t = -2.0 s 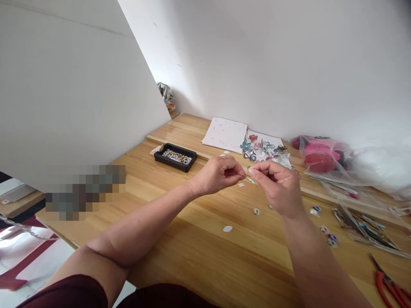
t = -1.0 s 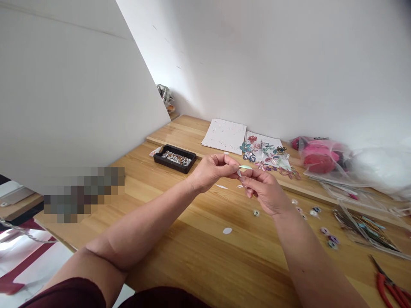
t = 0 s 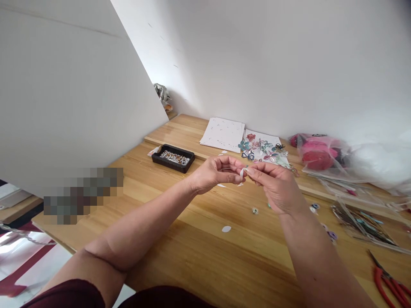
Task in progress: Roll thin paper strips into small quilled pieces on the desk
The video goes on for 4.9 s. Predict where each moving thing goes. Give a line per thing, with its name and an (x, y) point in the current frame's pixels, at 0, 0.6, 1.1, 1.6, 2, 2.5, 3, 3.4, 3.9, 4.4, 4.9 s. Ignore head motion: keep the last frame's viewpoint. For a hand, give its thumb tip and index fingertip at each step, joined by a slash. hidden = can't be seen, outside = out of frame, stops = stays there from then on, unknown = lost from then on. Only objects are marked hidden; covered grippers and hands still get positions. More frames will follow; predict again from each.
small white leaf-shaped paper strip with green thread: (243, 172) (246, 167) (248, 167) (247, 167) (247, 169) (247, 179) (252, 170) (251, 167) (250, 167) (252, 173) (250, 176)
left hand: (244, 181)/(242, 169) (251, 182)/(246, 176) (257, 188)/(250, 185) (254, 186)/(250, 185) (247, 169)/(240, 172) (241, 162)/(233, 165) (243, 167)/(238, 166) (248, 175)/(247, 172) (256, 184)/(256, 182) (241, 162)/(235, 165) (242, 165)/(236, 167)
right hand: (247, 168)/(247, 172) (251, 163)/(252, 165) (251, 163)/(251, 164) (252, 163)/(251, 165) (253, 166)/(252, 169) (253, 175)/(252, 179) (254, 166)/(255, 169) (255, 163)/(256, 166) (254, 163)/(254, 164) (257, 170)/(255, 172) (253, 170)/(253, 175)

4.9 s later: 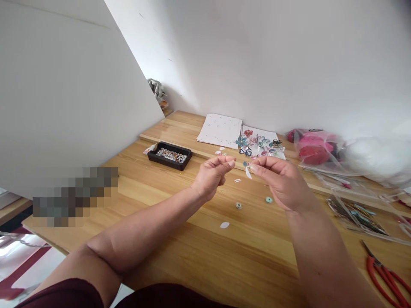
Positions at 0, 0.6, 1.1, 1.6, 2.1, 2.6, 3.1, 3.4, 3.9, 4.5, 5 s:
small white leaf-shaped paper strip with green thread: (248, 172) (243, 166) (247, 164) (247, 177) (246, 170) (248, 164) (246, 165) (245, 177) (244, 180) (250, 165) (245, 165)
left hand: (240, 161)/(234, 163) (254, 181)/(250, 183) (255, 178)/(250, 180) (236, 157)/(231, 161) (240, 163)/(235, 163) (248, 182)/(253, 173) (247, 180)/(251, 177) (233, 158)/(234, 160) (234, 158)/(233, 161) (237, 176)/(247, 171) (248, 183)/(250, 180)
right hand: (250, 166)/(251, 170) (247, 161)/(247, 163) (253, 161)/(251, 163) (250, 171)/(251, 175) (250, 164)/(250, 169) (252, 159)/(252, 160) (251, 163)/(250, 167) (248, 172)/(248, 175) (245, 172)/(247, 180) (252, 159)/(258, 169) (250, 161)/(248, 163)

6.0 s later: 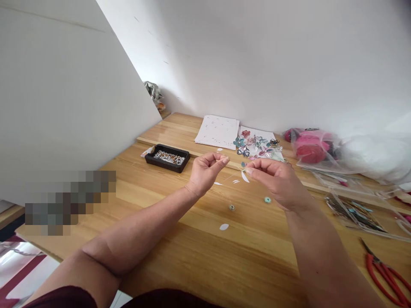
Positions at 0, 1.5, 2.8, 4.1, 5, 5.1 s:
small white leaf-shaped paper strip with green thread: (245, 175) (240, 172) (240, 166) (235, 170) (238, 168) (238, 167)
left hand: (232, 158)/(226, 163) (247, 179)/(239, 185) (235, 168)/(229, 172) (232, 173)/(231, 170) (242, 173)/(236, 170) (241, 172)/(236, 170)
right hand: (244, 169)/(247, 176) (239, 164)/(242, 170) (236, 168)/(235, 167) (238, 168)/(237, 171) (241, 164)/(240, 165) (241, 164)/(240, 165)

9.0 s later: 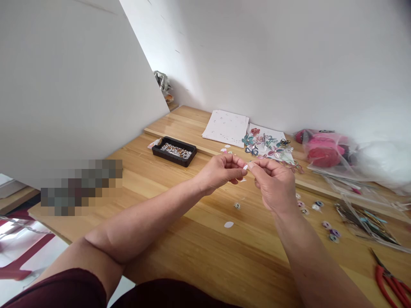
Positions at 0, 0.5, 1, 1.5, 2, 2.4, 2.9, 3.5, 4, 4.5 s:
left hand: (251, 173)/(245, 169) (254, 166)/(245, 169) (253, 165)/(245, 168) (254, 165)/(245, 168) (257, 166)/(245, 168) (258, 167)/(245, 169) (255, 168)/(245, 171) (256, 165)/(244, 168) (256, 163)/(245, 166) (253, 163)/(245, 166)

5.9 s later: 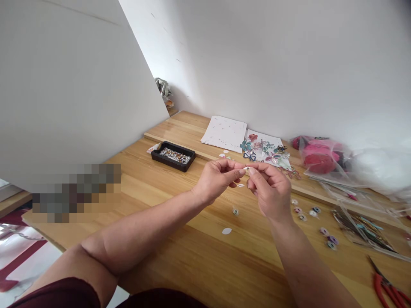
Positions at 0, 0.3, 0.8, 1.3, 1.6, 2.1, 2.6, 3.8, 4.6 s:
small white leaf-shaped paper strip with green thread: (247, 169) (246, 169) (247, 168) (246, 168) (246, 168) (250, 168) (240, 160) (254, 181) (240, 160)
left hand: (250, 170)/(244, 171) (249, 171)/(242, 173) (249, 170)/(242, 172) (249, 169)/(241, 172) (249, 170)/(242, 172) (249, 167)/(241, 170) (239, 159)/(234, 162) (251, 178)/(246, 179) (237, 158)/(233, 160)
right hand: (249, 168)/(247, 168) (249, 170)/(247, 171) (249, 169)/(247, 171) (248, 169)/(245, 171) (249, 169)/(246, 170) (246, 170)/(246, 169) (231, 174)/(231, 177) (259, 167)/(262, 171) (231, 177)/(230, 181)

